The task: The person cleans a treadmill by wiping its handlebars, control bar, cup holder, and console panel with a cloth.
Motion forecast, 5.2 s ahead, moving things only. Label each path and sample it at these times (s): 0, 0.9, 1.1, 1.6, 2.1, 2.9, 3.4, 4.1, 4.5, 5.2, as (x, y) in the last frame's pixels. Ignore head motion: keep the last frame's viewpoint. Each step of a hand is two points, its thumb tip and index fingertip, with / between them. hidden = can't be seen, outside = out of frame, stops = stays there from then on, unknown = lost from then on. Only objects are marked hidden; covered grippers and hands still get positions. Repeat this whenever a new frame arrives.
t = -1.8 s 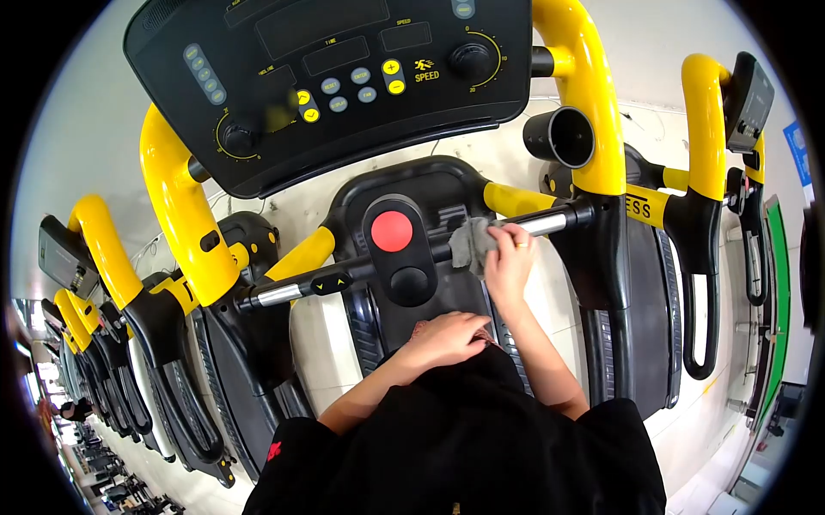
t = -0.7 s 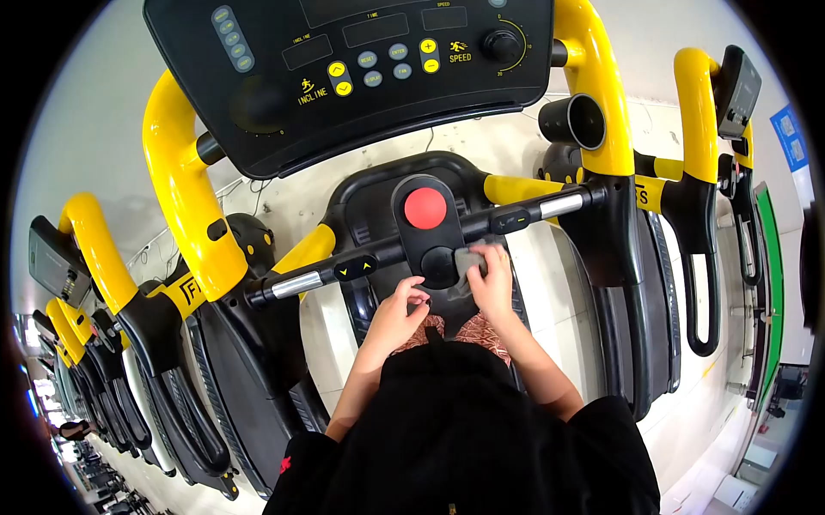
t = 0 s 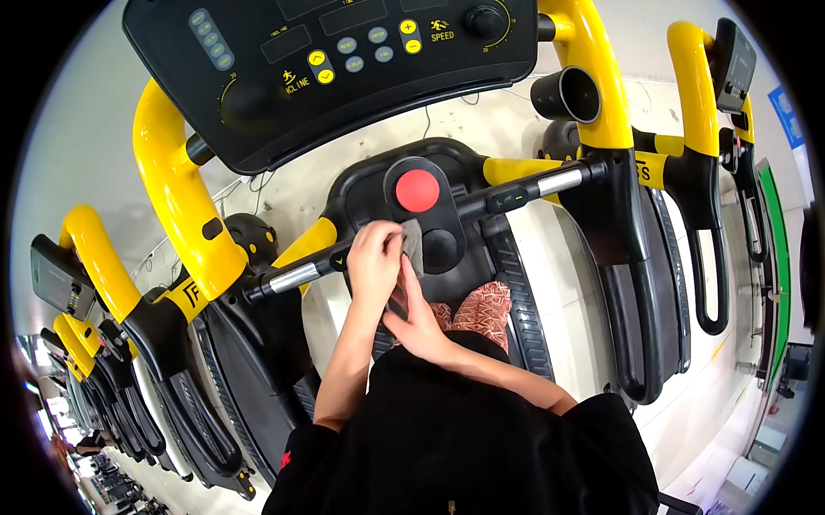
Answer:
gray cleaning cloth: (410, 245) (412, 244) (413, 240) (412, 242) (408, 246) (435, 282) (453, 276) (471, 255) (472, 237) (467, 268)
left hand: (395, 239)/(394, 230) (404, 252)/(413, 239) (403, 245)/(413, 231) (401, 240)/(410, 227) (397, 251)/(402, 241) (423, 285)/(422, 275) (441, 277)/(440, 278) (464, 253)/(481, 251) (462, 232)/(478, 218) (457, 268)/(468, 259)
right hand: (388, 309)/(402, 256) (381, 298)/(410, 251) (378, 293)/(409, 246) (381, 288)/(407, 240) (391, 293)/(409, 251) (430, 309)/(437, 277) (455, 288)/(458, 270) (473, 253)/(474, 247) (469, 229)/(469, 219) (461, 262)/(464, 252)

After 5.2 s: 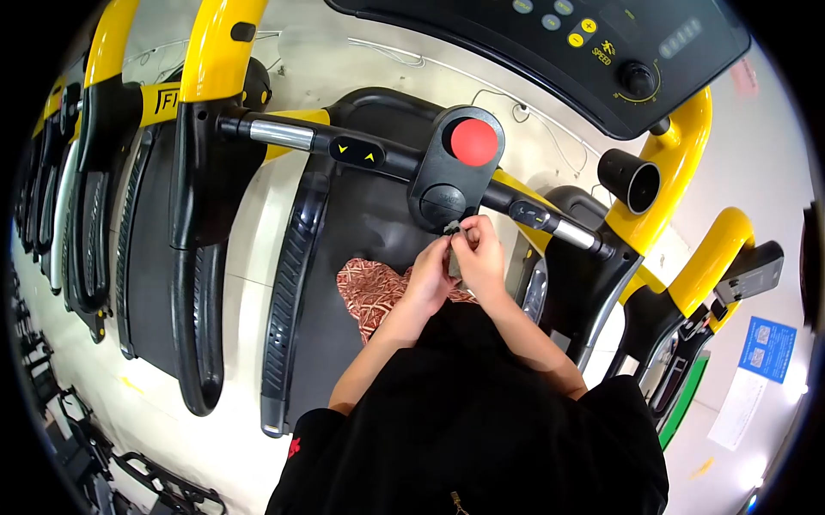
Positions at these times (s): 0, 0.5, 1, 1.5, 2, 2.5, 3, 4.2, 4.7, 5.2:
gray cleaning cloth: (452, 245) (403, 220) (424, 233) (441, 206) (521, 248) (547, 233) (532, 242) (560, 239) (544, 233) (491, 213)
left hand: (443, 238)/(458, 237) (397, 205)/(400, 213) (419, 204)/(426, 208) (383, 220)/(391, 218) (461, 255)/(464, 256) (498, 262)/(502, 259) (503, 261)/(505, 259) (516, 292)/(515, 278) (502, 276)/(499, 265) (485, 293)/(484, 281)
right hand: (454, 236)/(462, 228) (391, 243)/(411, 208) (423, 244)/(448, 217) (433, 224)/(454, 204) (525, 246)/(547, 238) (534, 237)/(553, 224) (519, 241)/(536, 222) (550, 238)/(570, 224) (506, 214)/(505, 198) (487, 226)/(495, 212)

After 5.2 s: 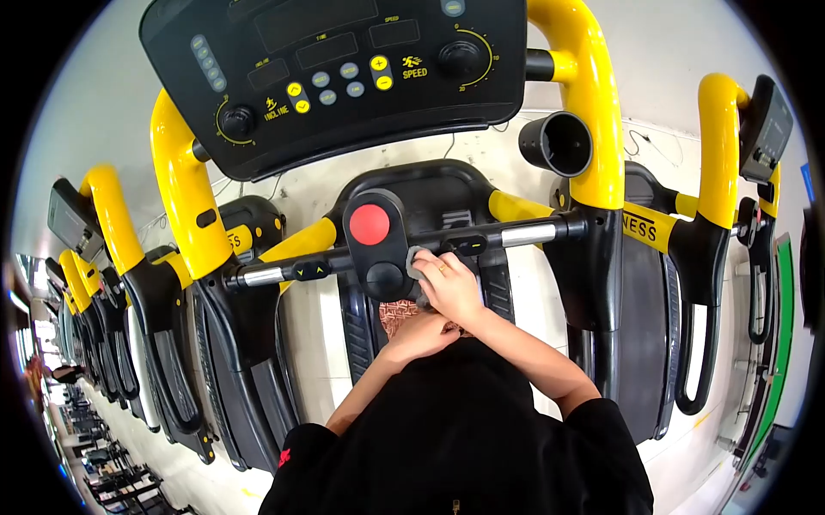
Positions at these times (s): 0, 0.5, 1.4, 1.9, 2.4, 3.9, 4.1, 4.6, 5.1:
gray cleaning cloth: (419, 267) (423, 271) (424, 264) (451, 225) (510, 221) (554, 231) (569, 230) (559, 229) (513, 238)
left hand: (457, 331)/(457, 320) (449, 336)/(451, 322) (470, 348)/(472, 334) (473, 338)/(475, 324) (489, 257)/(488, 223) (493, 254)/(486, 230) (494, 254)/(485, 229) (494, 251)/(486, 232) (491, 246)/(485, 232)
right hand: (423, 278)/(419, 265) (426, 269)/(424, 252) (424, 290)/(418, 263) (445, 251)/(444, 221) (504, 243)/(509, 217) (546, 246)/(546, 229) (558, 241)/(561, 224) (547, 254)/(552, 229) (519, 262)/(516, 238)

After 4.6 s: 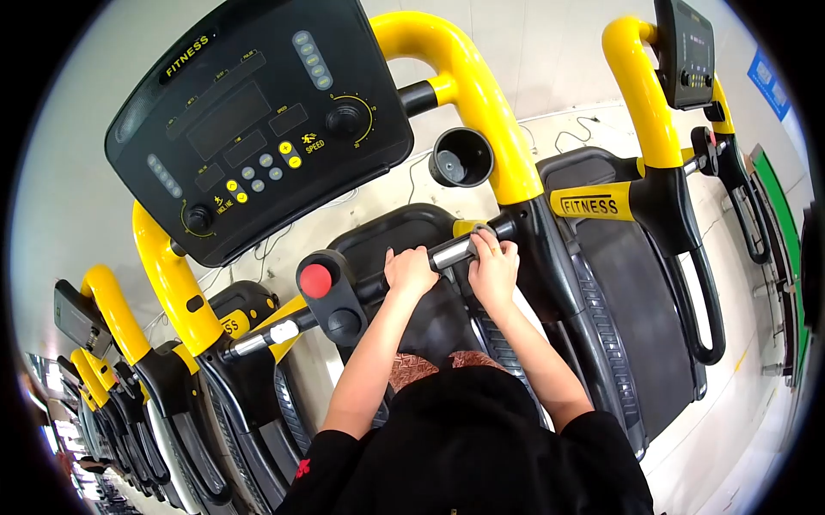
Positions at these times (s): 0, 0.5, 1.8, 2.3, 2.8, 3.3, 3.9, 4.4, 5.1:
gray cleaning cloth: (483, 236) (442, 258) (489, 247) (492, 244) (485, 247) (487, 257) (471, 227) (477, 254) (453, 272)
right hand: (480, 263)/(476, 238) (456, 278)/(444, 257) (496, 240)/(490, 220) (495, 257)/(496, 230) (485, 246)/(489, 221) (473, 222)/(482, 222) (462, 235)/(469, 216) (446, 229)/(456, 231) (424, 241)/(433, 244)

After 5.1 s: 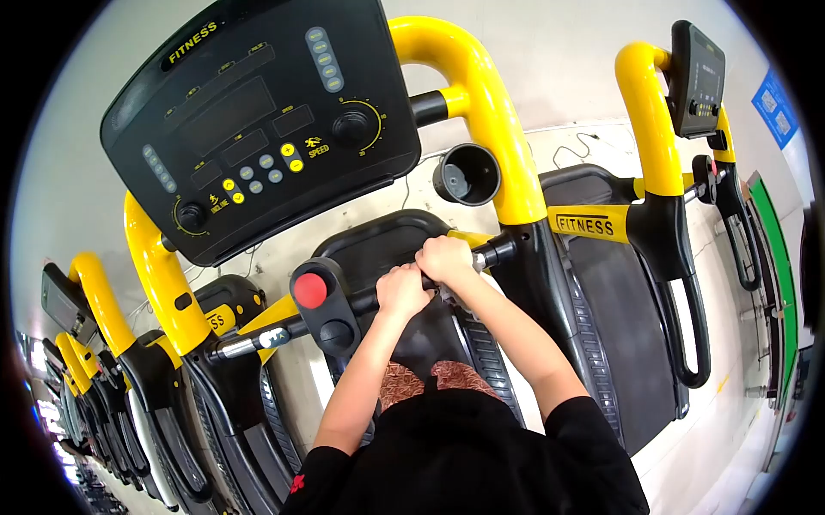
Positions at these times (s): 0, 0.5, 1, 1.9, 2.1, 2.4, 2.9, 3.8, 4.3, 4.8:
gray cleaning cloth: (450, 288) (450, 282) (435, 281) (405, 263) (423, 271) (441, 326) (469, 300) (454, 297) (402, 316) (421, 323)
left hand: (429, 291)/(419, 275) (409, 327)/(390, 288) (400, 328)/(378, 292) (398, 324)/(392, 305) (429, 326)/(435, 310) (430, 339)/(441, 325) (461, 347)/(468, 339) (409, 322)/(418, 317) (394, 343)/(404, 339) (409, 351)/(419, 345)
right hand: (423, 256)/(432, 259) (403, 271)/(408, 267) (389, 266)/(399, 268) (399, 218)/(386, 226) (446, 227)/(416, 222) (459, 287)/(438, 281) (496, 253)/(479, 244) (475, 261)/(454, 256) (414, 279)/(391, 282) (436, 284)/(416, 284)

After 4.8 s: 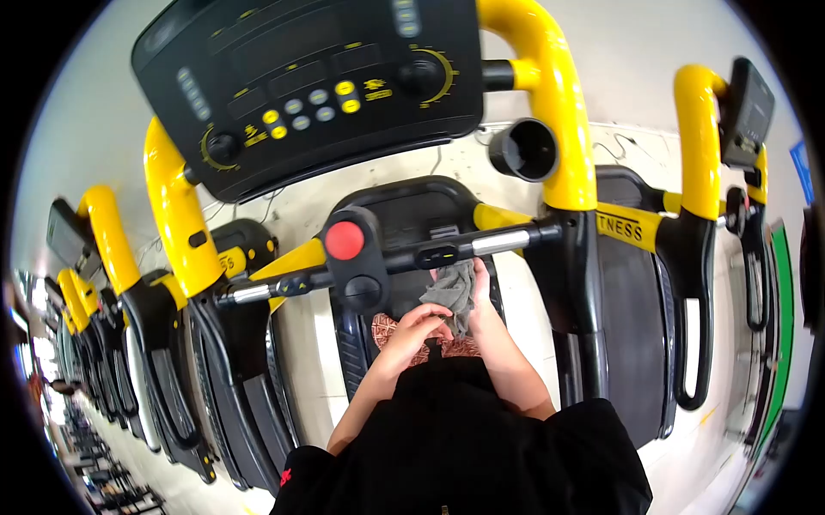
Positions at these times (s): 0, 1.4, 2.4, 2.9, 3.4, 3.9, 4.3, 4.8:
gray cleaning cloth: (451, 291) (598, 403) (603, 411) (600, 413) (598, 430) (601, 431) (601, 453) (586, 450)
left hand: (440, 318)/(451, 314) (615, 366)/(601, 357) (588, 421)/(610, 404) (579, 450)/(619, 444) (580, 418)/(606, 404) (580, 429)/(608, 419) (582, 449)/(606, 444) (580, 463)/(601, 463)
right hand: (472, 254)/(453, 250) (584, 429)/(605, 422) (596, 416)/(609, 414) (609, 472)/(620, 463) (588, 454)/(614, 441) (591, 444)/(620, 428) (603, 458)/(611, 454) (598, 463)/(593, 455)

